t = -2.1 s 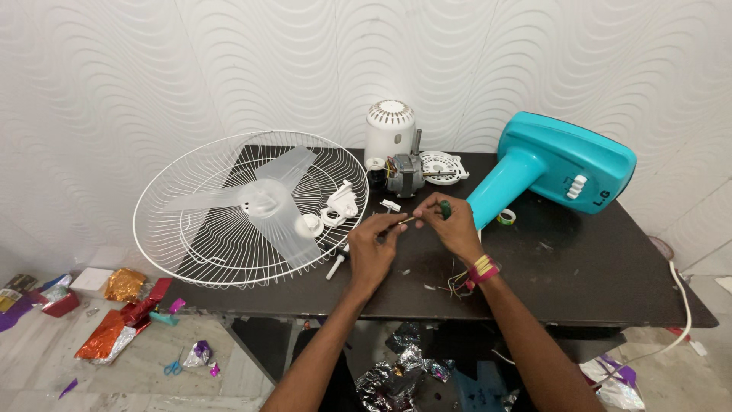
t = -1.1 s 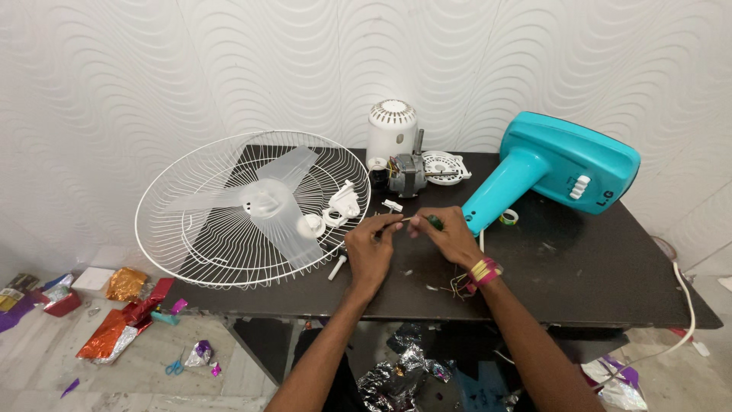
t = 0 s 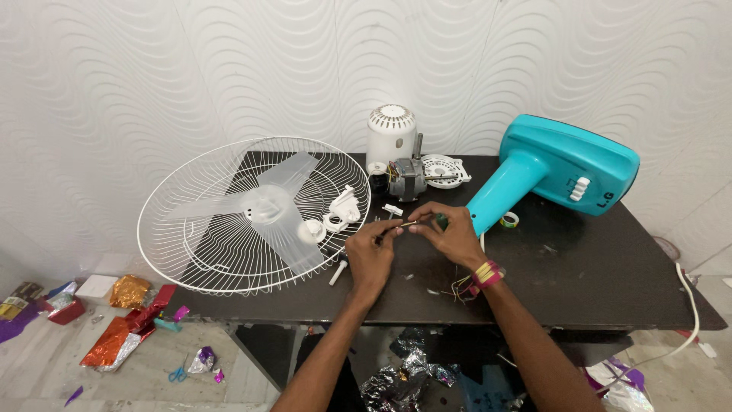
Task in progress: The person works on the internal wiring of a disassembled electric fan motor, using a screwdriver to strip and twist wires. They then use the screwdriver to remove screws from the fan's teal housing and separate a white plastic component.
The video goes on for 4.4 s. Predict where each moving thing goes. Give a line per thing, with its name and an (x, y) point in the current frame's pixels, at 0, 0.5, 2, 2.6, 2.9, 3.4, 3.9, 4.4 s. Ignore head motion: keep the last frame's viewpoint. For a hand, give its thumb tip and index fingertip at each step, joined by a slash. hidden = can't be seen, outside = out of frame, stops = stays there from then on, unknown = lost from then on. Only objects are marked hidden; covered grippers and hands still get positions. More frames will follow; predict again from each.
green-handled screwdriver: (440, 220) (439, 221) (443, 220) (438, 222) (441, 222) (434, 225) stops
left hand: (397, 229)/(397, 219) (397, 230)/(394, 221) (399, 230)/(396, 223) (398, 229)/(395, 220) (398, 230)/(396, 222) (397, 231)/(396, 224) (386, 239)/(383, 232) (398, 240)/(393, 241)

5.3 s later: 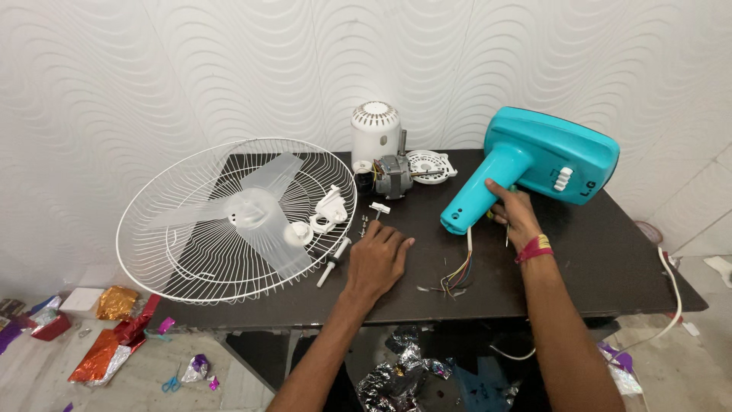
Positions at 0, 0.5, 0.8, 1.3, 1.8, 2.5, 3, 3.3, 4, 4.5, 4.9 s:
green-handled screwdriver: (503, 223) (495, 216) (513, 221) (547, 232) (589, 246) (590, 268) (505, 277) (481, 275) (486, 282) (492, 295) (467, 300)
teal fan base housing: (538, 158) (550, 170) (555, 180) (562, 182) (565, 181) (549, 190) (514, 209) (505, 212) (493, 218) stops
left hand: (410, 242)/(401, 242) (411, 243)/(405, 242) (416, 246)/(407, 240) (417, 259)/(406, 246) (405, 247)/(399, 243) (407, 247)/(401, 245) (411, 248)/(406, 243) (426, 263)/(417, 231) (440, 255)/(422, 204) (441, 264)/(432, 232) (440, 256)/(429, 251)
right hand: (489, 182)/(495, 190) (481, 182)/(494, 180) (482, 180)/(503, 185) (508, 182)/(507, 192) (559, 222)/(561, 219) (546, 247)/(577, 258) (475, 261)/(500, 271) (452, 261)/(472, 269) (504, 241)/(483, 255) (486, 297)/(492, 291) (466, 303)/(466, 302)

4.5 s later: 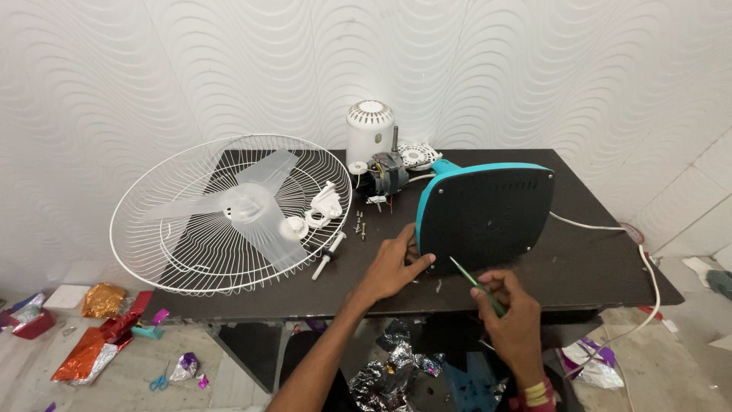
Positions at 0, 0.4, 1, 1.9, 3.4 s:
green-handled screwdriver: (480, 288) (456, 294) (443, 290) (429, 320) (458, 294)
left hand: (432, 258)/(423, 227) (431, 250)/(420, 247) (433, 249)/(417, 231) (430, 251)/(415, 234) (432, 250)/(423, 248)
right hand: (475, 291)/(481, 285) (456, 296)/(456, 295) (439, 305)/(449, 285) (416, 321)/(423, 315) (457, 297)/(457, 288)

